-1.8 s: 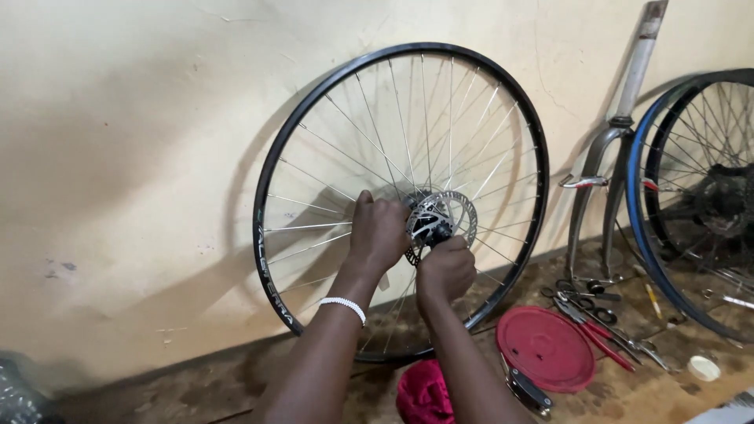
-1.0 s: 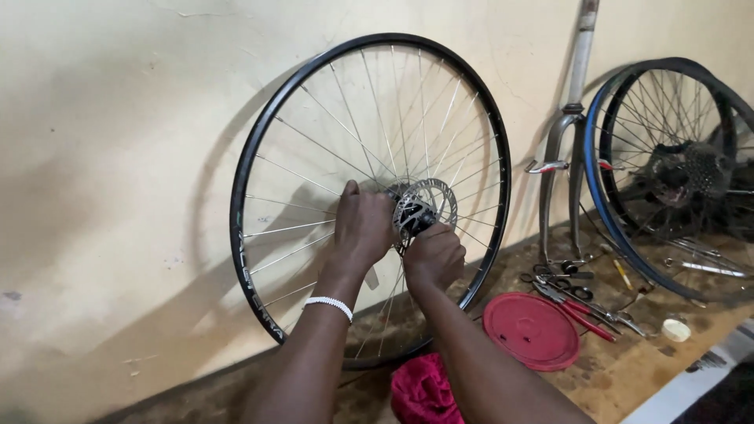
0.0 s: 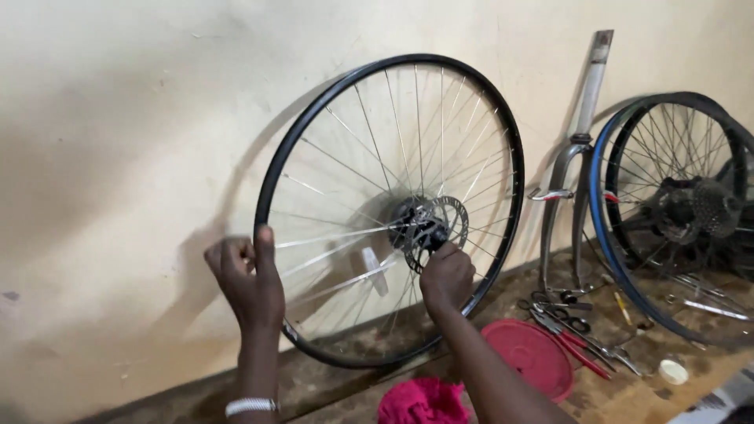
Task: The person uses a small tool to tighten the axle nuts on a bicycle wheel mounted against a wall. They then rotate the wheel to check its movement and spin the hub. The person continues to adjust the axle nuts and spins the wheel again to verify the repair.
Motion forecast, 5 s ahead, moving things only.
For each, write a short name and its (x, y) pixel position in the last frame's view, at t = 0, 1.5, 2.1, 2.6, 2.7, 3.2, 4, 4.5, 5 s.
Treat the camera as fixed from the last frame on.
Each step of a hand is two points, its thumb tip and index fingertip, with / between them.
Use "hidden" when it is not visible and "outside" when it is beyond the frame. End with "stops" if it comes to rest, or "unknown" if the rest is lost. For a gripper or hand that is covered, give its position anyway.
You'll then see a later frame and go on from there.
black bicycle wheel with disc brake rotor: (397, 214) (428, 218) (426, 221) (410, 222) (404, 222) (395, 223) stops
small black-handled key tool: hidden (462, 253) (478, 246) (459, 284) (455, 283) (437, 271) (433, 271) (425, 267) (428, 263)
left hand: (265, 228)/(253, 259) (377, 131)/(351, 187) (390, 119)/(357, 161) (320, 135)/(302, 174) (302, 137)/(289, 180) (273, 146)/(258, 185) stops
right hand: (457, 245)/(441, 263) (487, 252)/(465, 267) (487, 250)/(465, 269) (455, 268)/(457, 280) (451, 271)/(448, 276) (422, 269)/(422, 264) (418, 272)/(421, 262) (413, 259)/(413, 268) (415, 266)/(420, 272)

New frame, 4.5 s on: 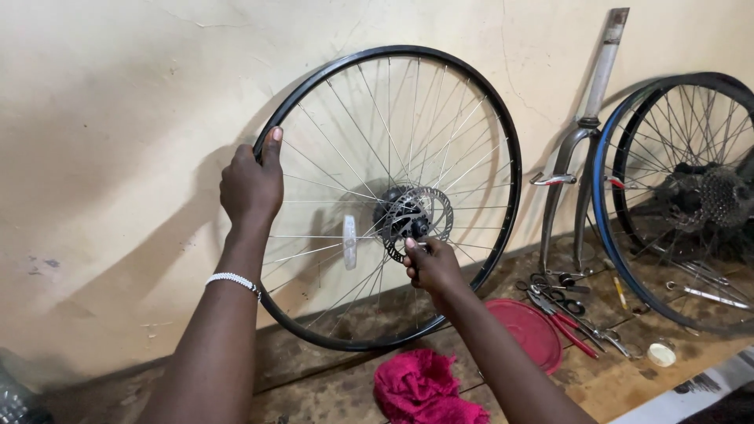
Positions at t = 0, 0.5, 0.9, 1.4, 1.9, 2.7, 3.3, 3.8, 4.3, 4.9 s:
left hand: (275, 132)/(265, 166) (275, 131)/(267, 163) (273, 138)/(264, 169) (278, 136)/(269, 171) (285, 139)/(269, 172) (285, 135)/(271, 168) (286, 136)/(272, 168) (288, 135)/(273, 168) stops
right hand: (408, 239)/(409, 247) (410, 245)/(416, 251) (412, 239)/(408, 253) (420, 239)/(413, 247) (425, 264)/(432, 267) (429, 237)/(430, 239) (429, 235)/(433, 242) (426, 253)/(426, 246) (425, 238)/(424, 254) (415, 253)/(426, 259)

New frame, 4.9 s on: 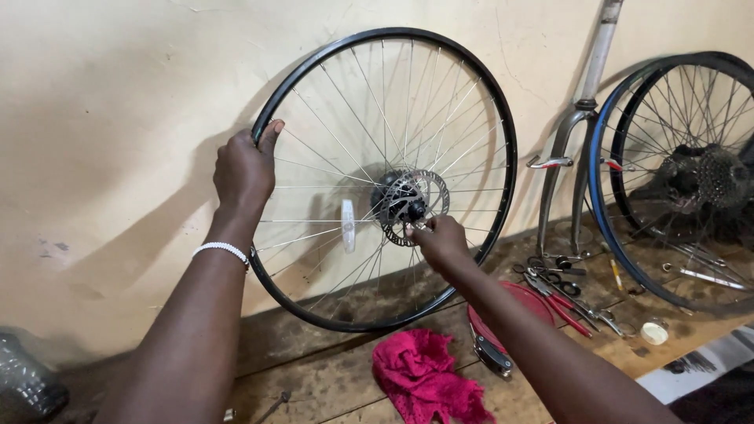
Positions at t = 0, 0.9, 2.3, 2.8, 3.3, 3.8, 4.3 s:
right hand: (408, 237)/(419, 243) (422, 219)/(426, 223) (424, 223)/(425, 225) (414, 244)/(422, 236) (421, 222)/(415, 234) (414, 232)/(416, 233) (424, 211)/(412, 248)

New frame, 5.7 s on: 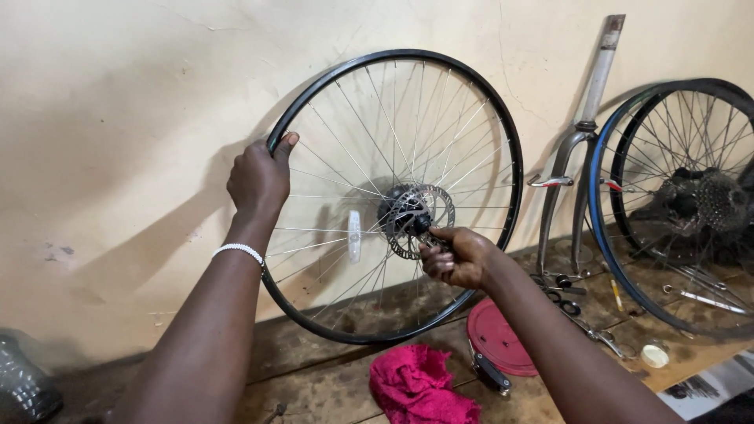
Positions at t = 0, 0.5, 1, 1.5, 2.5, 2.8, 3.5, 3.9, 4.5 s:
right hand: (429, 234)/(424, 248) (423, 248)/(435, 246) (440, 240)/(438, 246) (430, 231)/(429, 241) (432, 232)/(420, 249) (424, 236)/(423, 243) (419, 241)/(431, 249) (430, 238)/(435, 237) (418, 235)/(419, 258)

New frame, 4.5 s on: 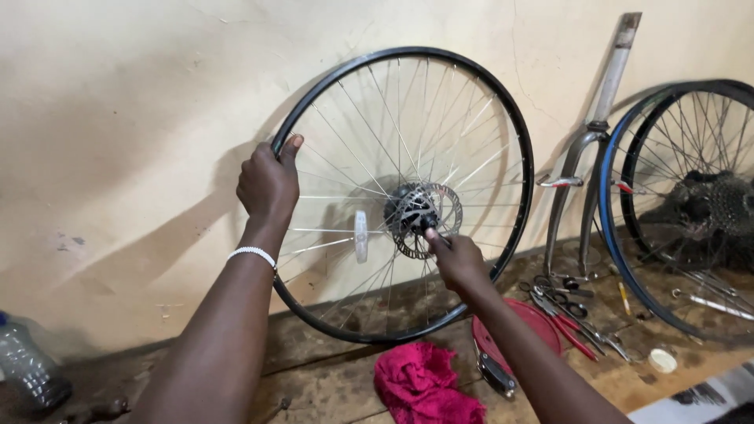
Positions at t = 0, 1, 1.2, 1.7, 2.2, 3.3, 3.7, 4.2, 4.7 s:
small black-handled key tool: (441, 238) (439, 243) (439, 247) (442, 243) (441, 237) (441, 252) (456, 259) (451, 261) (453, 251)
left hand: (299, 137)/(282, 163) (301, 139)/(283, 165) (300, 140)/(283, 167) (303, 139)/(287, 165) (305, 138)/(289, 164) (341, 209)/(338, 213) (444, 256)/(443, 259) (446, 239)/(446, 240) (433, 242)/(441, 238)
right hand: (426, 234)/(427, 257) (421, 243)/(442, 257) (444, 238)/(432, 251) (427, 240)/(439, 250) (441, 237)/(439, 252) (437, 257)/(435, 251) (452, 264)/(453, 256) (452, 270)/(453, 263) (446, 258)/(451, 254)

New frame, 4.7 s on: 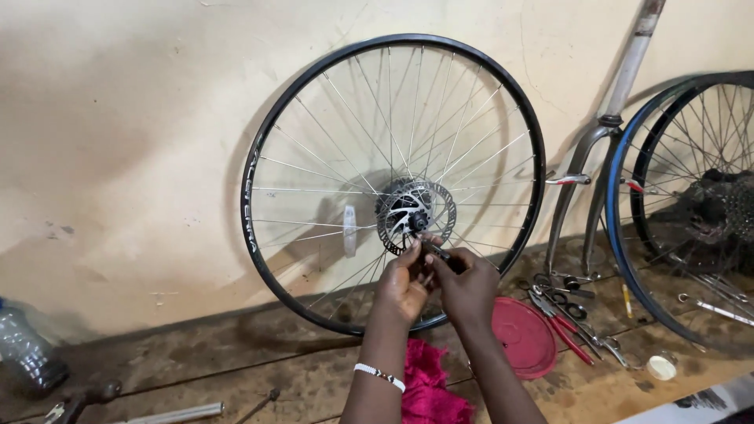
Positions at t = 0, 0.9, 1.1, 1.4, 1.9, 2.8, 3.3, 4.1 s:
left hand: (419, 242)/(428, 237) (421, 242)/(426, 234) (421, 243)/(426, 234) (417, 240)/(431, 244) (424, 236)/(423, 248) (426, 239)/(427, 237) (402, 240)/(419, 247) (413, 260)/(420, 265)
right hand: (429, 259)/(436, 255) (432, 256)/(433, 259) (432, 257)/(434, 262) (423, 254)/(425, 265) (431, 261)/(433, 247) (425, 264)/(424, 253) (435, 246)/(444, 257) (443, 269)/(423, 256)

